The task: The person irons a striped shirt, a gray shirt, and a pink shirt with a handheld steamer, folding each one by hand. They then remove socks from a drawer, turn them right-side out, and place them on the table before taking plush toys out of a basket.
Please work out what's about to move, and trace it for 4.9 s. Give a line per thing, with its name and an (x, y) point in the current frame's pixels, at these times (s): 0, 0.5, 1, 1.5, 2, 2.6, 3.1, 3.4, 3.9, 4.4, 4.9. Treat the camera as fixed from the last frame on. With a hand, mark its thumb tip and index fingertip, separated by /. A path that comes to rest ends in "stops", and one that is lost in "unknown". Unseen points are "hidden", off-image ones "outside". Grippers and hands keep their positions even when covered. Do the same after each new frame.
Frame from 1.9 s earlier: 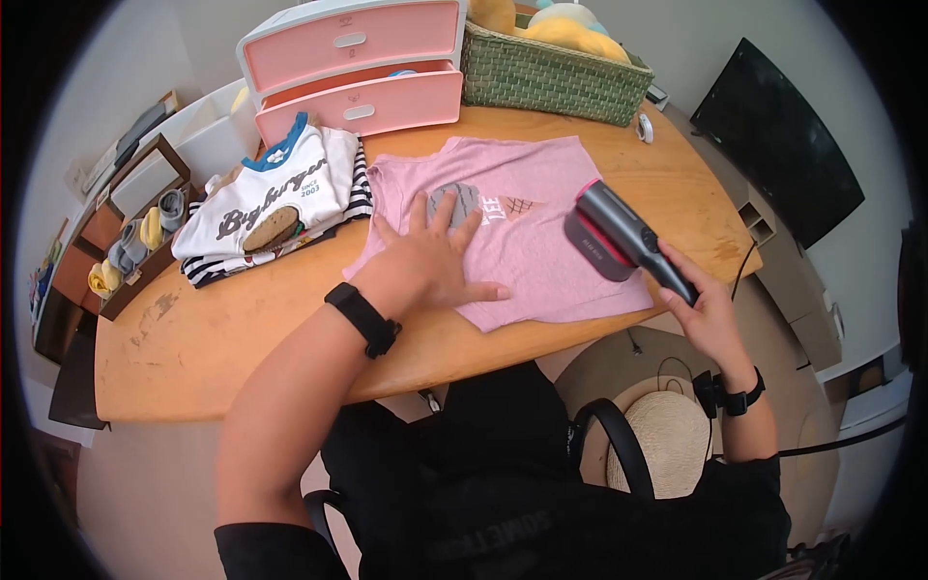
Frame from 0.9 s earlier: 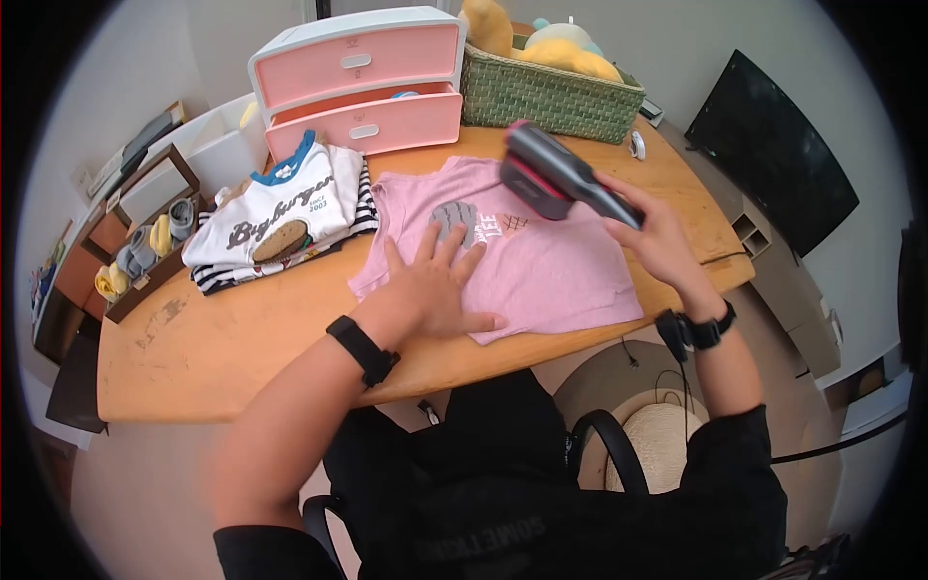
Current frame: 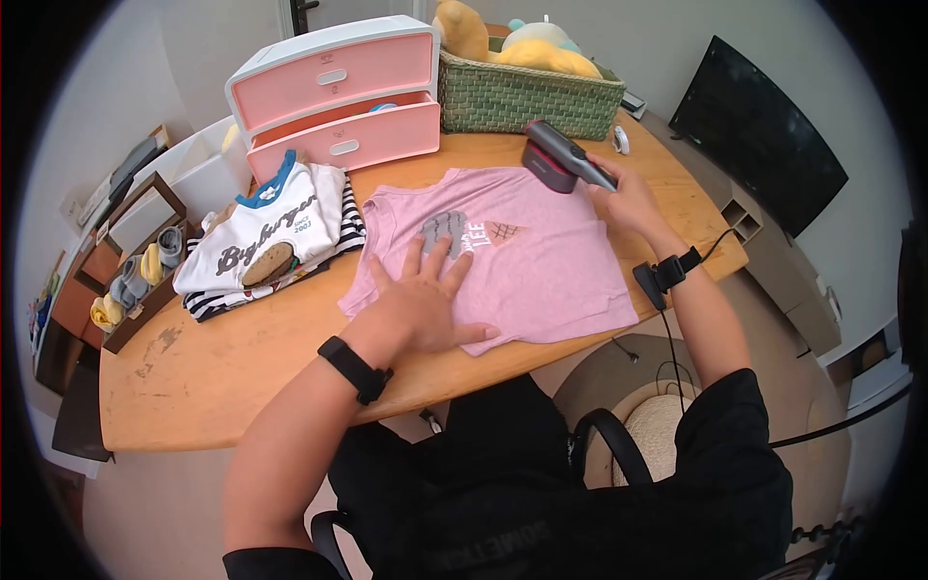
gray and red handheld steamer: (558, 155) (630, 163) (633, 167) (633, 167) (633, 167) (633, 167) (633, 167) (633, 167) (633, 167) (628, 164) (488, 214)
pink sleeveless shirt: (496, 257) (496, 257) (507, 251) (502, 247) (506, 195) (485, 239) (496, 231) (496, 234) (503, 239) (509, 247) (509, 247)
right hand: (591, 190)/(588, 159) (652, 193)/(654, 168) (616, 321)/(615, 293) (636, 285)/(639, 281) (673, 99)/(671, 103) (591, 272)/(605, 258) (602, 245)/(603, 246) (583, 286)/(584, 266) (620, 223)/(624, 218) (653, 197)/(654, 177) (561, 255)/(542, 204)

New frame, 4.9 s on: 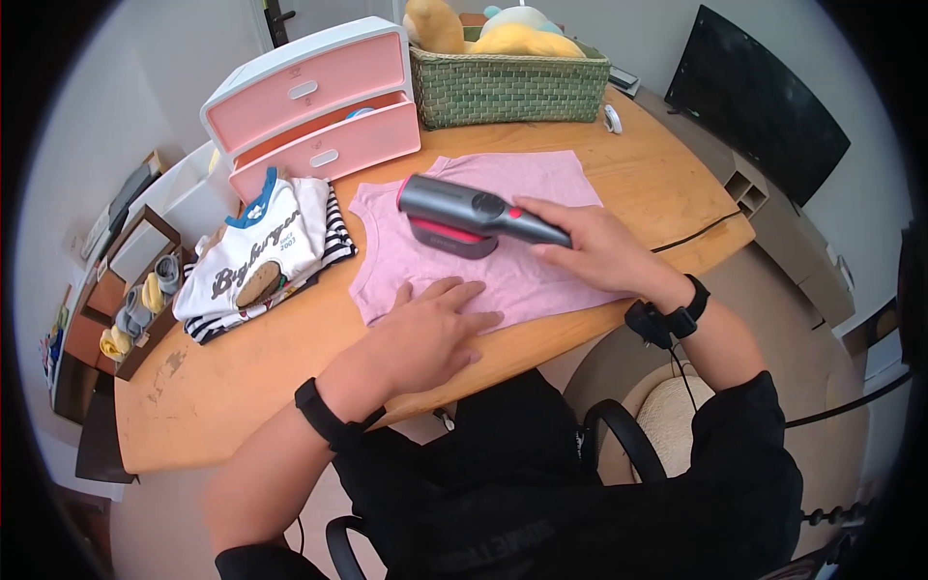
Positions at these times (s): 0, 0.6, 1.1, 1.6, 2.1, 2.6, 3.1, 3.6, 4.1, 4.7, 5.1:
gray and red handheld steamer: (464, 215) (575, 153) (518, 220) (610, 194) (535, 262) (559, 156) (571, 148) (622, 147) stops
pink sleeveless shirt: (489, 258) (489, 258) (489, 258) (489, 258) (489, 258) (489, 258) (489, 258) (489, 258) (494, 238) (493, 246) (490, 249)
left hand: (470, 358)/(492, 317) (472, 359)/(492, 321) (432, 267)/(424, 211) (437, 282)/(398, 219) stops
right hand: (547, 249)/(523, 198) (610, 188)/(612, 161) (596, 265)/(579, 215) (657, 243)/(655, 207) (618, 303)/(599, 250) (608, 199)/(606, 168) (610, 178)/(612, 156) (648, 175)/(652, 161) (624, 297)/(623, 272) (632, 252)/(629, 258) (595, 200)/(598, 195)

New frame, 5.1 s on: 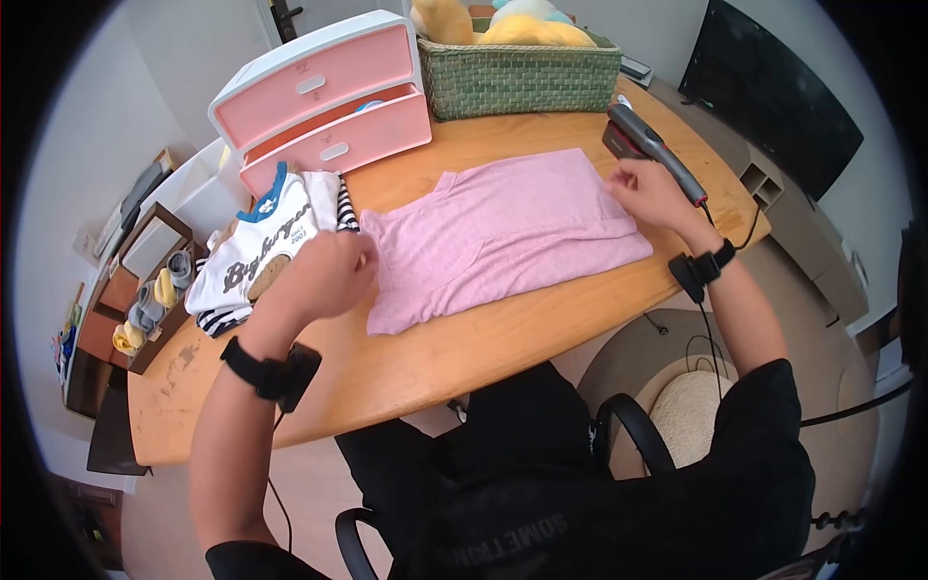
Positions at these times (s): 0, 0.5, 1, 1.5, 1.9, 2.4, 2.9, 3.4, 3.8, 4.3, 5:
pink sleeveless shirt: (500, 241) (496, 235) (500, 250) (495, 253) (494, 248) (421, 266) (401, 273) (386, 248) (352, 236) (297, 240) (217, 178)
left hand: (367, 271)/(367, 263) (381, 214)/(383, 213) (378, 260)/(385, 246) (397, 294)/(403, 256) (367, 270)/(378, 235) (312, 260)/(315, 248) (376, 324)/(354, 263) (381, 228)/(378, 216) (311, 196)/(329, 200) (234, 219)/(259, 219) (169, 169)/(182, 173)
right hand: (608, 191)/(611, 186) (577, 157)/(570, 147) (616, 197)/(609, 188) (588, 207)/(611, 199) (530, 128)/(523, 134) (414, 351)/(391, 287) (423, 284)/(397, 267) (418, 238)/(403, 213) (405, 237)/(384, 203) (325, 179)/(312, 189) (241, 141)/(245, 135)

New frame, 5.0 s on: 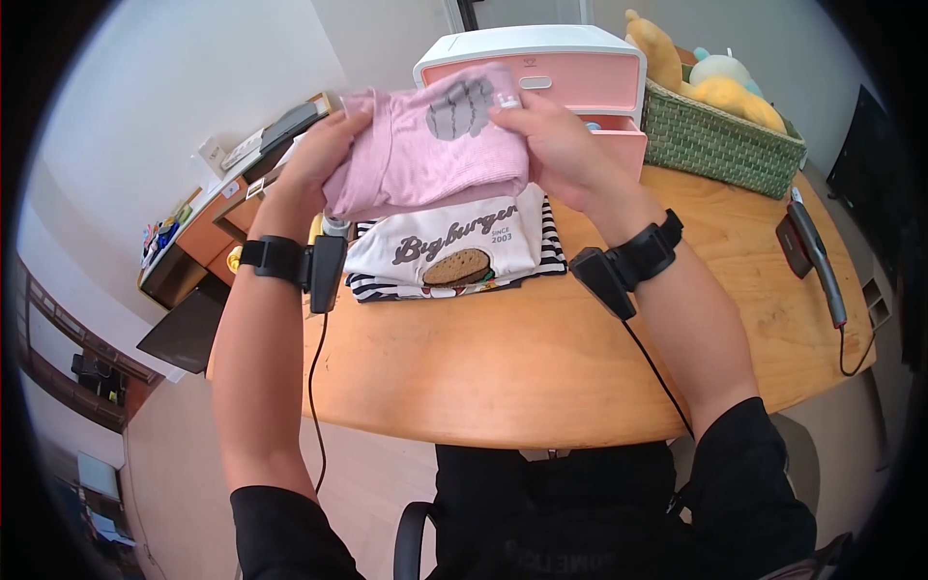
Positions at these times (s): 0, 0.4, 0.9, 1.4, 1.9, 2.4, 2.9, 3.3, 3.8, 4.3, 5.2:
pink sleeveless shirt: (429, 145) (458, 217) (454, 215) (451, 222) (448, 222) (450, 225) (529, 241) (569, 238) (569, 243) (637, 250) (748, 193)
stack of folded white and striped shirts: (452, 246) (452, 246) (452, 246) (452, 247) (453, 249) (456, 253) (537, 273) (576, 275) (575, 274) (640, 273) (733, 212)
left hand: (371, 114)/(381, 123) (436, 217)/(420, 191) (446, 237)/(428, 209) (443, 239)/(424, 207) (431, 244)/(405, 219) (434, 254)/(410, 223) (502, 284)/(487, 236) (481, 192)/(489, 198) (476, 219)/(464, 218) (502, 224)/(503, 220) (494, 225)/(496, 223)
right hand: (486, 120)/(480, 114) (488, 228)/(484, 186) (479, 247)/(486, 204) (481, 246)/(485, 203) (481, 248)/(486, 206) (485, 248)/(488, 207) (582, 258)/(578, 224) (632, 189)/(641, 194) (624, 212)/(649, 215) (680, 236)/(676, 197) (717, 247)/(704, 201)

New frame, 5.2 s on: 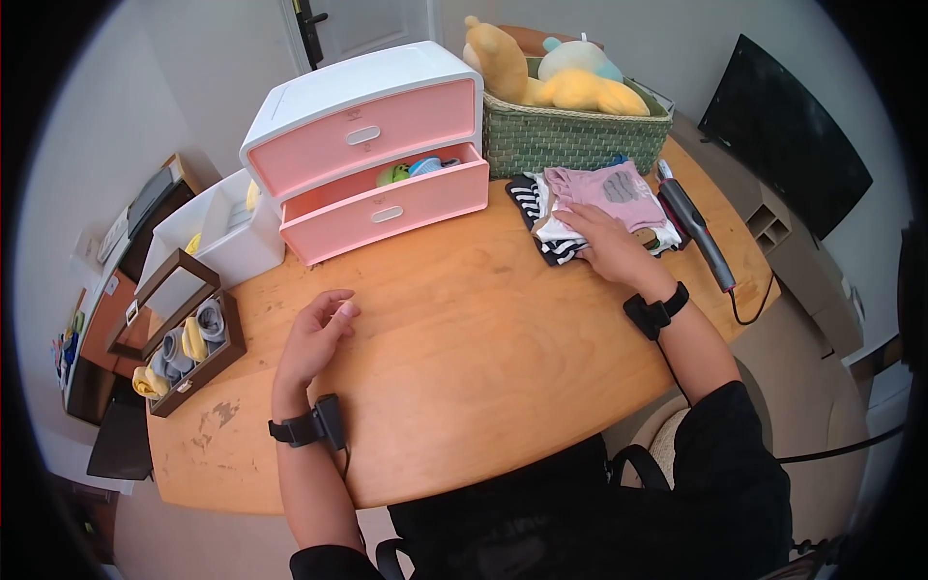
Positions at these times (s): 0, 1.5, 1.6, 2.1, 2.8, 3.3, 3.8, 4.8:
pair of blue socks: (425, 167) (425, 167) (425, 167) (425, 167) (425, 167) (425, 167) (428, 168) (397, 171)
right hand: (581, 254)/(559, 213) (452, 186)/(464, 163) (451, 185)/(465, 163) (453, 186)/(467, 167) (462, 193)/(480, 181) (458, 188)/(474, 163) (439, 200)/(442, 166) (414, 184)/(409, 158)

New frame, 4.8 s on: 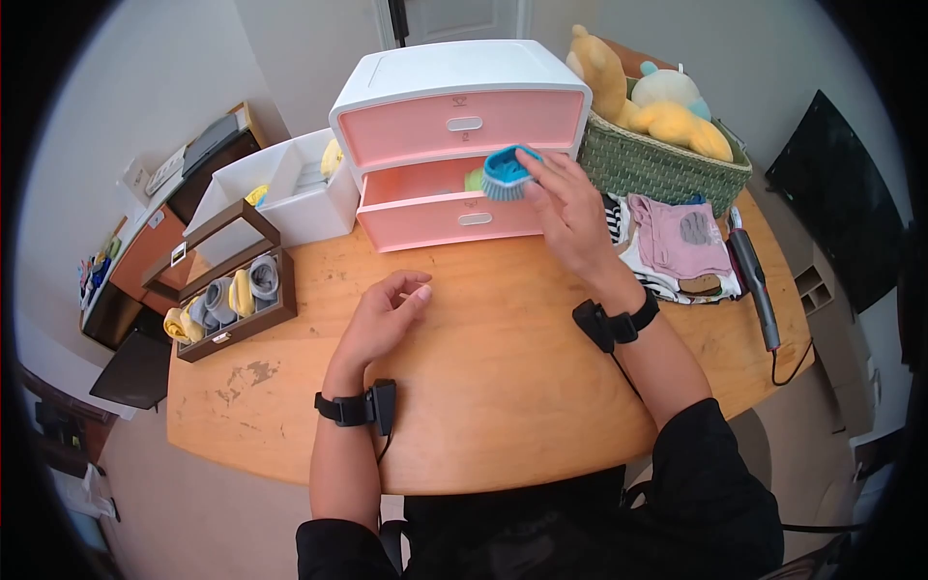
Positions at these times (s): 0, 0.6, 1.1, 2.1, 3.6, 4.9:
pair of blue socks: (508, 173) (471, 267) (473, 293) (489, 308) (433, 285) (429, 298)
rolled green socks: (476, 180) (476, 180) (476, 180) (476, 180) (476, 180) (436, 182)
left hand: (426, 291)/(428, 282) (454, 283)/(448, 259) (438, 284)/(449, 279) (457, 282)/(465, 278) (332, 256)/(339, 263) (404, 262)/(408, 268)
right hand: (523, 190)/(520, 161) (490, 271)/(488, 249) (500, 276)/(481, 270) (493, 264)/(490, 267) (506, 315)/(507, 286) (439, 171)/(451, 186)

